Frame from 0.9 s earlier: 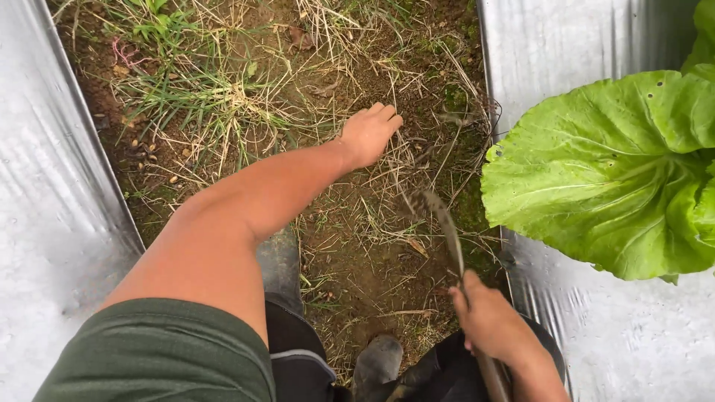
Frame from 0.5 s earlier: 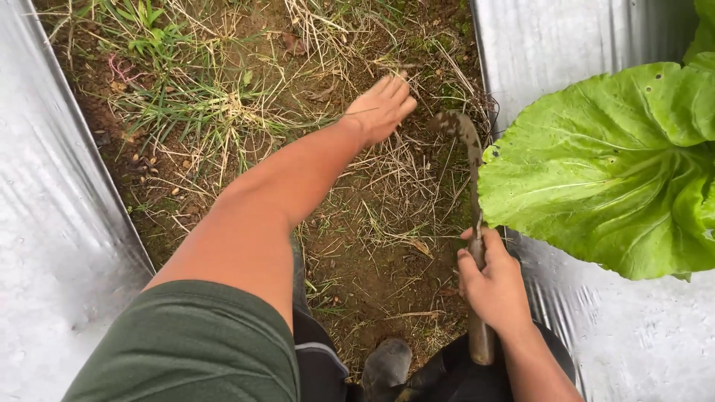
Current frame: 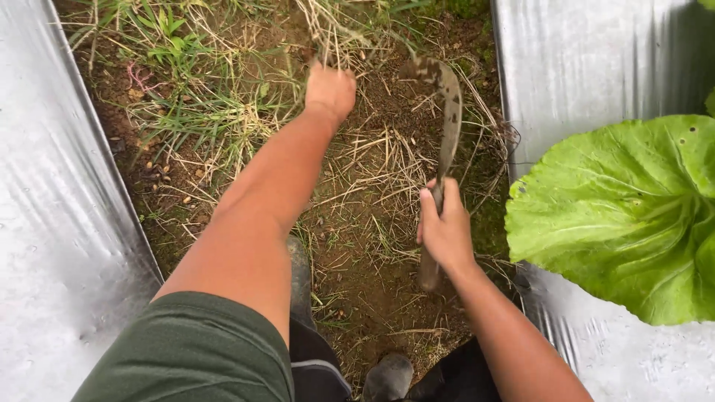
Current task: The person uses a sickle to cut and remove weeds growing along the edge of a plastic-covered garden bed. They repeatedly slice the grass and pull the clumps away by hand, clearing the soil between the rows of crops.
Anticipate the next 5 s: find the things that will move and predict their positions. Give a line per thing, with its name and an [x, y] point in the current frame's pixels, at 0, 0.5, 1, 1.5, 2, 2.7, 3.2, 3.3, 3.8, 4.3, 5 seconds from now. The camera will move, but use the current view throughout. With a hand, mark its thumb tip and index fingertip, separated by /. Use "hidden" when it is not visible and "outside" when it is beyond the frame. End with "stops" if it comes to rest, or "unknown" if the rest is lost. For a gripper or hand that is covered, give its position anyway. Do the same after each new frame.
curved sickle with wooden handle: [445, 165] [411, 145] [401, 155] [407, 193] [411, 185] [415, 193] [411, 186] [409, 186] [416, 188] [415, 188] [325, 164]
left hand: [343, 95]/[339, 89] [341, 99]/[337, 99] [319, 108]/[313, 118] [327, 243]/[308, 242] [343, 155]/[329, 150] [337, 131]/[333, 123] [329, 95]/[317, 81] [323, 90]/[318, 84] [337, 150]/[331, 124] [260, 146]/[245, 115] [191, 191]/[189, 154]
right hand: [426, 194]/[423, 195] [401, 163]/[390, 173] [393, 172]/[385, 191] [398, 207]/[391, 226] [402, 198]/[395, 213] [405, 203]/[399, 219] [398, 200]/[397, 214] [397, 201]/[396, 214] [404, 199]/[403, 213] [405, 203]/[404, 216] [311, 194]/[331, 150]

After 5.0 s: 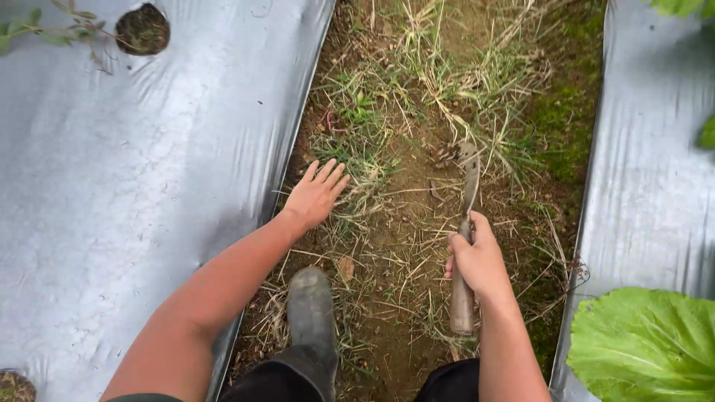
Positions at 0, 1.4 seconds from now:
curved sickle with wooden handle: [466, 221] [423, 96]
left hand: [335, 201]/[347, 178] [396, 62]/[385, 69]
right hand: [453, 235]/[468, 215] [436, 112]/[444, 112]

